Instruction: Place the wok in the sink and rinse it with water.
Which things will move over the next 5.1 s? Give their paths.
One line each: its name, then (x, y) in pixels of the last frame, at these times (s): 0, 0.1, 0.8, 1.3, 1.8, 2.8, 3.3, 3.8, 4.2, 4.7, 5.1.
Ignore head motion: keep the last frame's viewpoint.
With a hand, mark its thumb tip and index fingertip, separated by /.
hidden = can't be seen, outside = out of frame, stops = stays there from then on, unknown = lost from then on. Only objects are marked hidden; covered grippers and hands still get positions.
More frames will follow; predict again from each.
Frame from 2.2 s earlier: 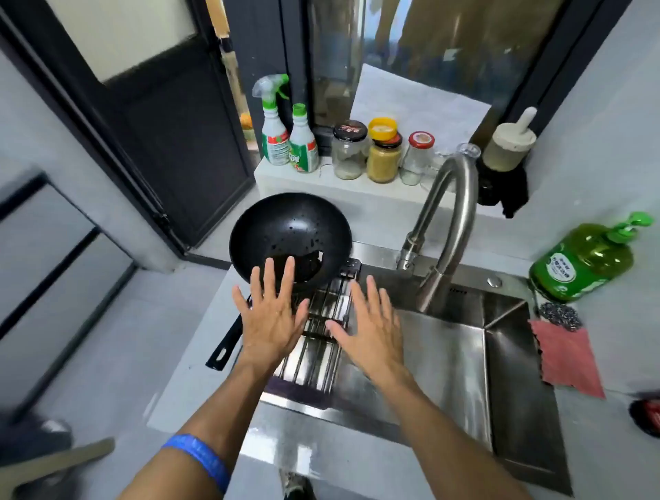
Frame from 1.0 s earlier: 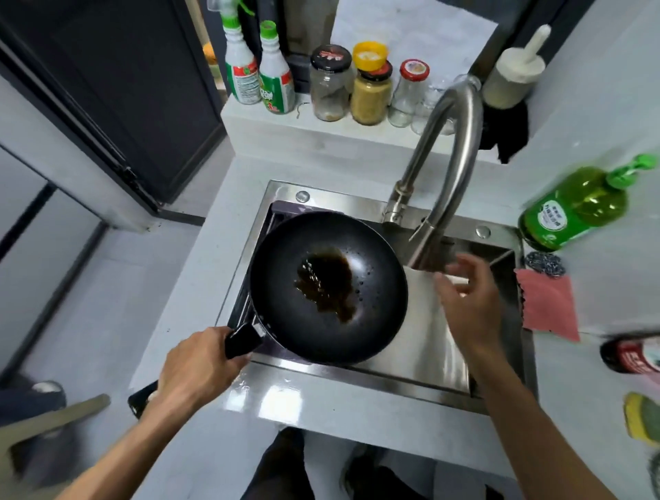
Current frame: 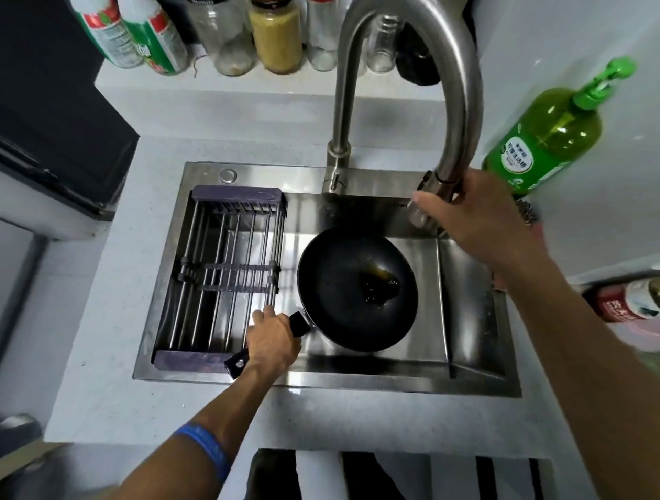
black wok: (357, 290) (355, 287) (350, 287) (350, 287) (347, 288) (346, 288) (340, 291) (337, 288) (342, 287) stops
steel faucet spray head: (428, 202) (424, 200) (421, 210) (419, 208) (385, 223) (413, 270) (378, 289) (343, 242) (388, 233) (411, 258) (393, 273)
curved steel faucet spout: (438, 36) (438, 22) (425, 20) stops
steel faucet lever: (339, 185) (339, 185) (333, 181) (316, 190) stops
left hand: (295, 333)/(279, 323) (293, 333)/(278, 320) (330, 179)/(327, 182) (280, 275)/(280, 266) (252, 353)/(259, 346) (255, 354)/(255, 344) (252, 351)/(255, 340) (248, 349)/(249, 346) (252, 351)/(253, 340) (257, 350)/(249, 344) (257, 350)/(252, 345)
right hand: (410, 191)/(420, 201) (408, 196)/(421, 208) (413, 206)/(420, 222) (407, 207)/(416, 223) (374, 235)/(378, 233) (398, 272)/(416, 286) (361, 283)/(379, 302) (332, 240)/(331, 237) (370, 233)/(372, 229) (395, 262)/(409, 278) (373, 274)/(375, 281)

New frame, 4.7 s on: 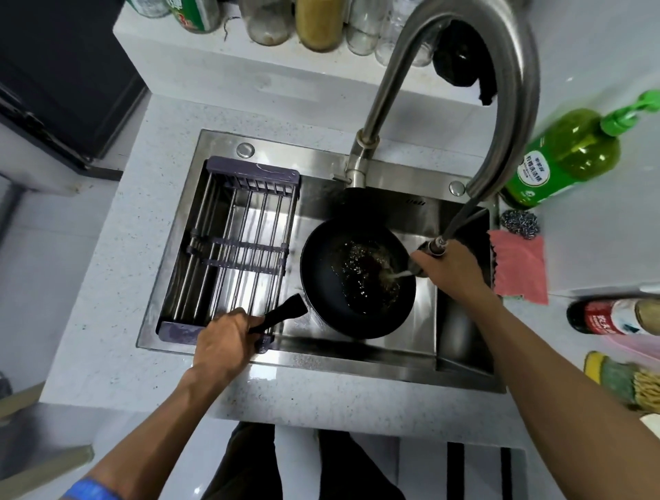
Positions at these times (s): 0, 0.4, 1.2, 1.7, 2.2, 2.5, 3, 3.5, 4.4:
steel faucet spray head: (425, 257) (406, 269) (392, 219) (426, 248) (400, 272) (408, 270) (396, 249) (389, 234) (362, 241)
right hand: (410, 259)/(422, 275) (389, 269)/(389, 275) (382, 219)/(389, 204) (414, 252)/(426, 265) (384, 267)/(390, 275) (393, 269)/(399, 280) (382, 253)/(383, 252) (379, 234)/(382, 220) (354, 242)/(352, 252)

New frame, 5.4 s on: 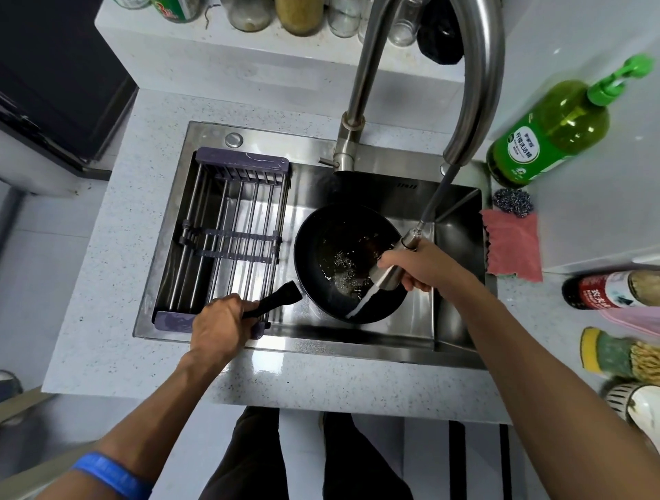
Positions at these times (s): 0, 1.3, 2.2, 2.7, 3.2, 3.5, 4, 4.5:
black wok: (351, 264) (354, 262) (353, 263) (364, 265) (415, 268) (421, 278) (392, 244) (386, 267)
steel faucet spray head: (394, 262) (404, 228) (402, 197) stops
left hand: (261, 314)/(260, 310) (263, 316)/(257, 311) (296, 300)/(291, 277) (316, 291)/(307, 278) (358, 322)/(332, 326) (350, 335)/(338, 336) (323, 323)/(320, 313) (319, 323)/(305, 309)
right hand: (379, 262)/(392, 276) (384, 232)/(397, 245) (405, 294)/(414, 292) (414, 298)/(409, 287) (475, 226)/(491, 236) (462, 197)/(486, 198) (449, 253)/(473, 222) (390, 258)/(397, 243)

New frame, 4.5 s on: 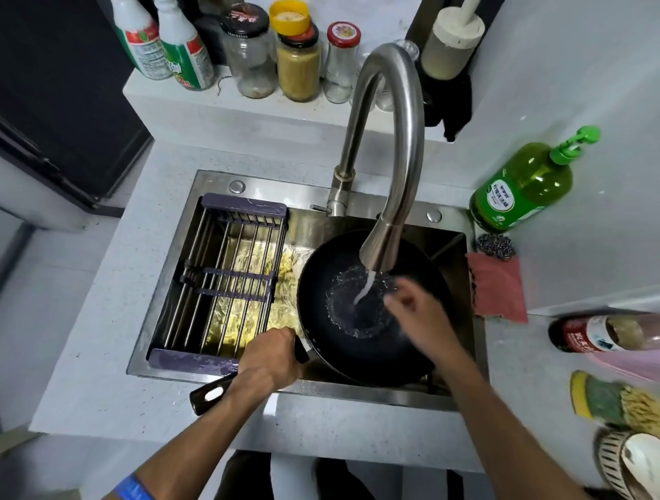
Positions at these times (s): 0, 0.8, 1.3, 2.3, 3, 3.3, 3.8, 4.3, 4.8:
black wok: (374, 307) (358, 306) (351, 300) (360, 310) (353, 307) (358, 309) (366, 314) (360, 315) (351, 316)
steel faucet spray head: (382, 245) (382, 245) (382, 245) (371, 231) (406, 286) (397, 245) (394, 244) (410, 230) (250, 198)
curved steel faucet spout: (399, 70) (399, 70) (399, 70) (399, 70) (399, 70) (399, 70) (399, 70) (418, 67) (310, 53)
left hand: (309, 362)/(296, 347) (281, 358)/(277, 344) (277, 360)/(276, 348) (286, 360)/(279, 345) (280, 357)/(275, 343) (285, 362)/(279, 346) (286, 362)/(282, 347) (284, 359)/(281, 346) (275, 355)/(273, 339)
right hand: (377, 299)/(384, 285) (335, 296)/(348, 279) (356, 314)/(353, 309) (362, 232)/(368, 238) (387, 279)/(406, 294) (388, 249)/(398, 265) (378, 248)/(392, 263) (389, 227)/(407, 236) (308, 247)/(304, 240)

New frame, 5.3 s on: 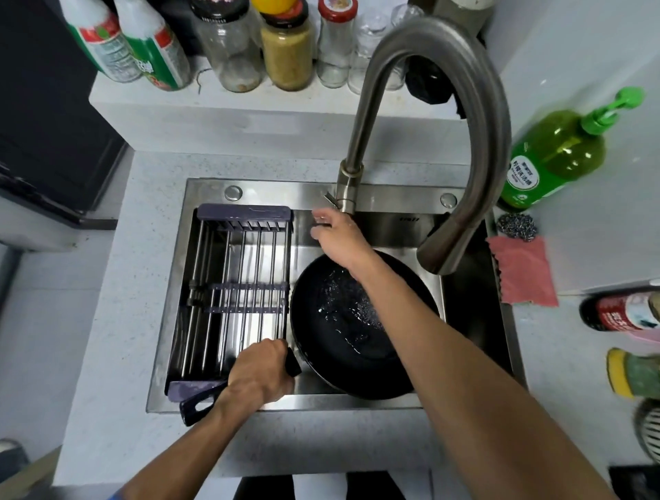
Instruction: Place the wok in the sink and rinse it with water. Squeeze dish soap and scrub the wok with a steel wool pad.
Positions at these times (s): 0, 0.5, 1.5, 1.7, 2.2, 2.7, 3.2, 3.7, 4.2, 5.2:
black wok: (363, 324) (400, 334) (412, 292) (459, 294) (531, 187) (539, 182) (519, 195) (512, 201) (443, 271) (385, 297)
steel faucet spray head: (445, 245) (445, 245) (445, 245) (445, 245) (445, 245) (445, 245) (445, 245) (445, 245) (268, 219) (470, 232)
curved steel faucet spout: (461, 54) (461, 54) (461, 54) (461, 54) (461, 54) (461, 54) (461, 54) (461, 54) (324, 41) (509, 77)
left hand: (289, 373)/(287, 358) (336, 405)/(327, 391) (325, 382)/(327, 355) (342, 354)/(355, 324) (426, 238)/(436, 216) (431, 227)/(440, 205) (412, 243)/(421, 222) (409, 257)/(416, 230) (336, 358)/(344, 325) (333, 351)/(326, 325)
right hand: (317, 238)/(310, 222) (472, 272)/(478, 238) (497, 294)/(508, 246) (547, 285)/(548, 250) (639, 85)/(634, 76) (603, 99)/(585, 111) (610, 84)/(597, 105) (619, 72)/(615, 83) (258, 139)/(257, 117) (510, 193)/(493, 201)

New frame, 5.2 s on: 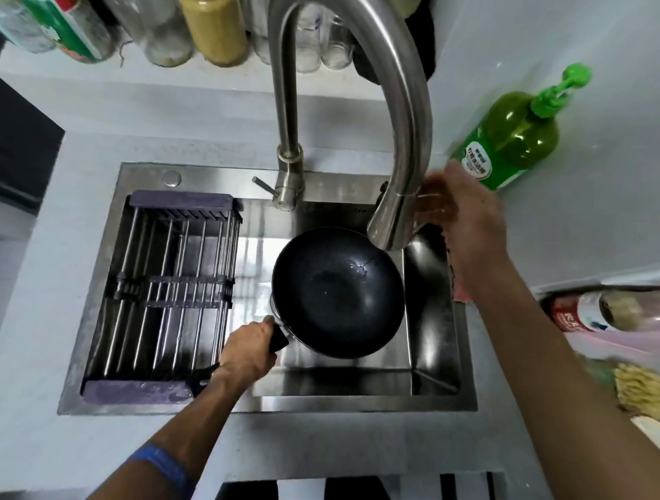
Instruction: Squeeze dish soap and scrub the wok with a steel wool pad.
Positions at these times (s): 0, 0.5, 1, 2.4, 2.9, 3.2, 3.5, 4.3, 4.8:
steel wool pad: (479, 219) (479, 219) (476, 212) (363, 307) (365, 312) (358, 314) (312, 288) (337, 304) (321, 280)
steel faucet lever: (264, 186) (264, 186) (271, 200) (278, 193) (268, 198) (261, 187) stops
left hand: (272, 349)/(267, 322) (279, 334)/(272, 313) (263, 216)/(261, 205) (288, 190)/(270, 175) (261, 193)/(257, 194) (270, 233)/(262, 224) (276, 351)/(265, 333) (256, 347)/(263, 336) (256, 345)/(262, 334)
right hand: (435, 180)/(419, 189) (444, 245)/(462, 222) (466, 218)/(472, 215) (373, 305)/(376, 305) (366, 312)/(371, 313) (364, 313)/(367, 313) (312, 300)/(319, 284) (318, 326)/(333, 300) (306, 292)/(314, 279)

